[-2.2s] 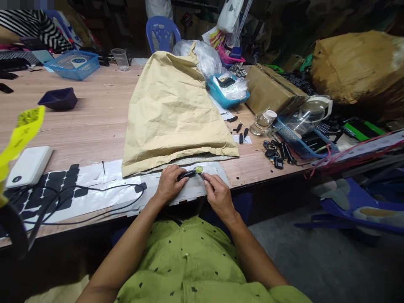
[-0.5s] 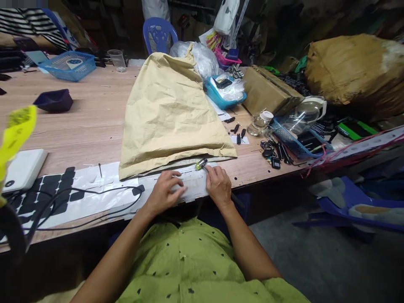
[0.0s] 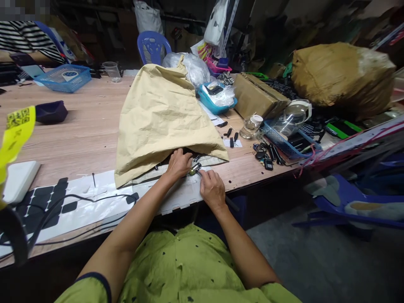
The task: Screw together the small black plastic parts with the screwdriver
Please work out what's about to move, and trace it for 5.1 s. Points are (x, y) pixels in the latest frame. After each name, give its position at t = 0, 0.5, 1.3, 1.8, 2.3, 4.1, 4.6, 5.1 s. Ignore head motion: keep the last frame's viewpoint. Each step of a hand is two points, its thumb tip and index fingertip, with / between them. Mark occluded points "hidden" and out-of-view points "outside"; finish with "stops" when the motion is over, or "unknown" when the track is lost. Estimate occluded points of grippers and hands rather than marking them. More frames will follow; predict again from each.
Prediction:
small hammer with yellow-green tip: (196, 170) (194, 170) (194, 176) (184, 182) (198, 170) (193, 171) stops
large beige sack: (164, 125) (164, 125) (164, 125) (164, 125) (164, 125) (162, 115) hidden hidden
small black plastic part: hidden (187, 163) (179, 182) (175, 183) (182, 188) hidden hidden hidden
left hand: (191, 159)/(191, 158) (185, 166)/(185, 164) (178, 184)/(180, 181) (178, 185)/(181, 181) (182, 190)/(183, 186) (193, 136)/(185, 138) unknown
right hand: (203, 177)/(198, 171) (202, 177)/(197, 171) (200, 185)/(193, 179) (192, 190)/(184, 184) (206, 176)/(200, 171) (200, 179)/(196, 173) stops

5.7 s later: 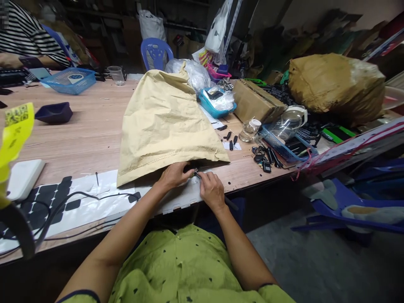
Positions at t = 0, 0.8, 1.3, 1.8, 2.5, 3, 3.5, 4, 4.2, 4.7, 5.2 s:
small hammer with yellow-green tip: (196, 172) (203, 181) (198, 187) (194, 187) (202, 172) (202, 172) (201, 172) (203, 173) (203, 178) (196, 184) (210, 173)
small black plastic part: (189, 168) (185, 188) (185, 188) (184, 190) (182, 220) hidden hidden hidden hidden hidden hidden
small black plastic part: hidden (170, 175) (170, 175) (170, 175) (170, 175) (170, 174) (165, 181) (187, 185) (186, 185) (185, 185) (189, 192)
left hand: (191, 168)/(191, 163) (183, 191)/(184, 188) (185, 191)/(186, 188) (184, 192)/(186, 188) (184, 222)/(187, 218) (174, 183)/(175, 180) (167, 182)/(166, 181) (186, 187)/(187, 184) (186, 187)/(187, 184) (186, 187)/(188, 184) (188, 195)/(189, 192)
right hand: (203, 179)/(197, 173) (211, 192)/(204, 184) (207, 199)/(198, 191) (203, 197)/(194, 189) (211, 183)/(204, 174) (211, 184)/(204, 174) (210, 184)/(203, 174) (210, 181)/(205, 175) (210, 187)/(204, 180) (203, 194)/(195, 187) (218, 180)/(212, 175)

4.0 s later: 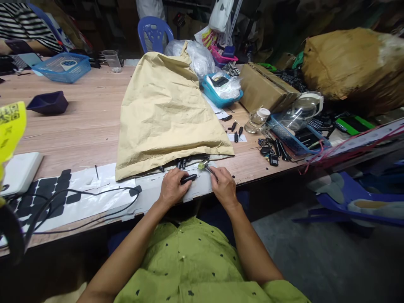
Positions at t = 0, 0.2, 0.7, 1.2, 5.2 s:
small hammer with yellow-green tip: (205, 166) (205, 172) (197, 178) (211, 166) (213, 164)
left hand: (187, 180)/(188, 177) (188, 180)/(189, 177) (188, 180)/(189, 177) (190, 189)/(191, 185) (182, 210)/(179, 214)
right hand: (212, 174)/(207, 168) (212, 181)/(205, 174) (205, 188)/(196, 181) (221, 174)/(214, 168) unknown

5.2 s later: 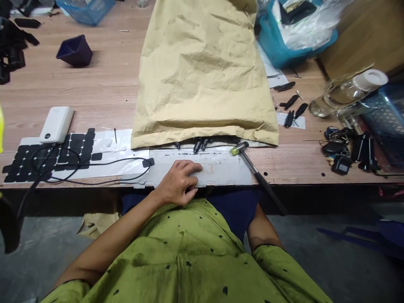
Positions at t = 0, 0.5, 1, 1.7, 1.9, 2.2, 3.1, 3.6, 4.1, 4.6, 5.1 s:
small hammer with yellow-green tip: (241, 150) (241, 150) (241, 150) (243, 153) (249, 154) (223, 158) (208, 160) (198, 162) (224, 146) (221, 146) (219, 144)
small black plastic part: (177, 145) (177, 145) (179, 143) (195, 161) (198, 160) (198, 161) (198, 161) (193, 159) (200, 181) (191, 182) hidden
left hand: (193, 189)/(189, 191) (196, 184)/(194, 185) (183, 145)/(179, 145) (191, 164)/(193, 160) (196, 161)/(197, 158) (195, 162)/(198, 160) (197, 163)/(201, 159) (196, 162)/(201, 159) (196, 181)/(200, 177) (197, 183)/(199, 178) (189, 151)/(188, 149)

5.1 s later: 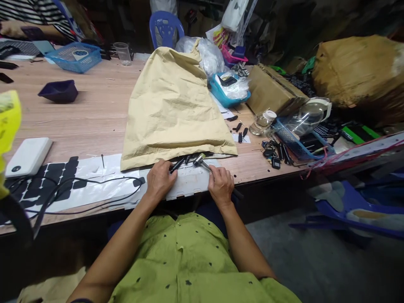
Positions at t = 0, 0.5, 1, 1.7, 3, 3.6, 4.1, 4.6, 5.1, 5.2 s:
small hammer with yellow-green tip: (199, 160) (211, 158) (197, 171) (205, 162) (204, 162) (203, 163) (204, 163) (204, 163) (207, 163) (201, 167)
large beige sack: (174, 112) (174, 112) (174, 112) (174, 112) (173, 106) (175, 99) (171, 103) stops
small black plastic part: (177, 165) (189, 174) (186, 174) (190, 178) hidden hidden hidden hidden hidden hidden
small black plastic part: hidden hidden hidden hidden hidden hidden hidden (169, 156) (188, 172) (189, 173)
left hand: (174, 170)/(173, 169) (183, 177)/(185, 174) (184, 177)/(187, 174) (187, 181)/(187, 179) (166, 155)/(170, 145) (163, 135)/(164, 129) (173, 155)/(172, 153) (166, 160)/(167, 157) (185, 176)/(188, 172) (185, 176)/(189, 172)
right hand: (212, 173)/(207, 166) (218, 175)/(212, 166) (210, 185)/(201, 176) (218, 175)/(212, 169) (217, 174)/(212, 168) (216, 174)/(212, 168) (217, 175)/(212, 168) (217, 173)/(212, 167) (216, 179)/(210, 167) (211, 182)/(204, 171)

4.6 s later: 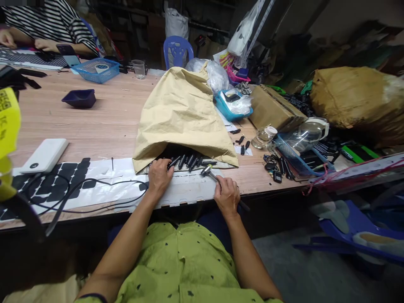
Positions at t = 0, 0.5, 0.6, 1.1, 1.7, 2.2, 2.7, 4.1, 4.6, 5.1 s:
small hammer with yellow-green tip: (206, 172) (210, 172) (203, 176) (201, 177) (196, 180) (208, 171) (205, 173) (201, 175) (192, 178) (208, 169)
small black plastic part: (173, 162) (190, 180) (191, 181) (189, 181) (187, 182) (193, 184) (187, 212) hidden hidden hidden
small black plastic part: (182, 162) (182, 162) (182, 162) (182, 162) (182, 162) (182, 162) (182, 162) (188, 178) (184, 178) (191, 179)
left hand: (170, 166)/(171, 163) (187, 183)/(191, 179) (188, 184)/(191, 180) (189, 184)/(192, 180) (188, 184)/(192, 180) (189, 186)/(192, 183) (187, 217)/(191, 212) (188, 180)/(189, 177) stops
right hand: (219, 183)/(214, 176) (218, 188)/(213, 176) (213, 191)/(207, 180) (212, 193)/(204, 181) (207, 195)/(198, 183) (220, 184)/(213, 176) (217, 185)/(211, 177) (211, 189)/(204, 180) (205, 191)/(196, 182) (218, 182)/(212, 175)

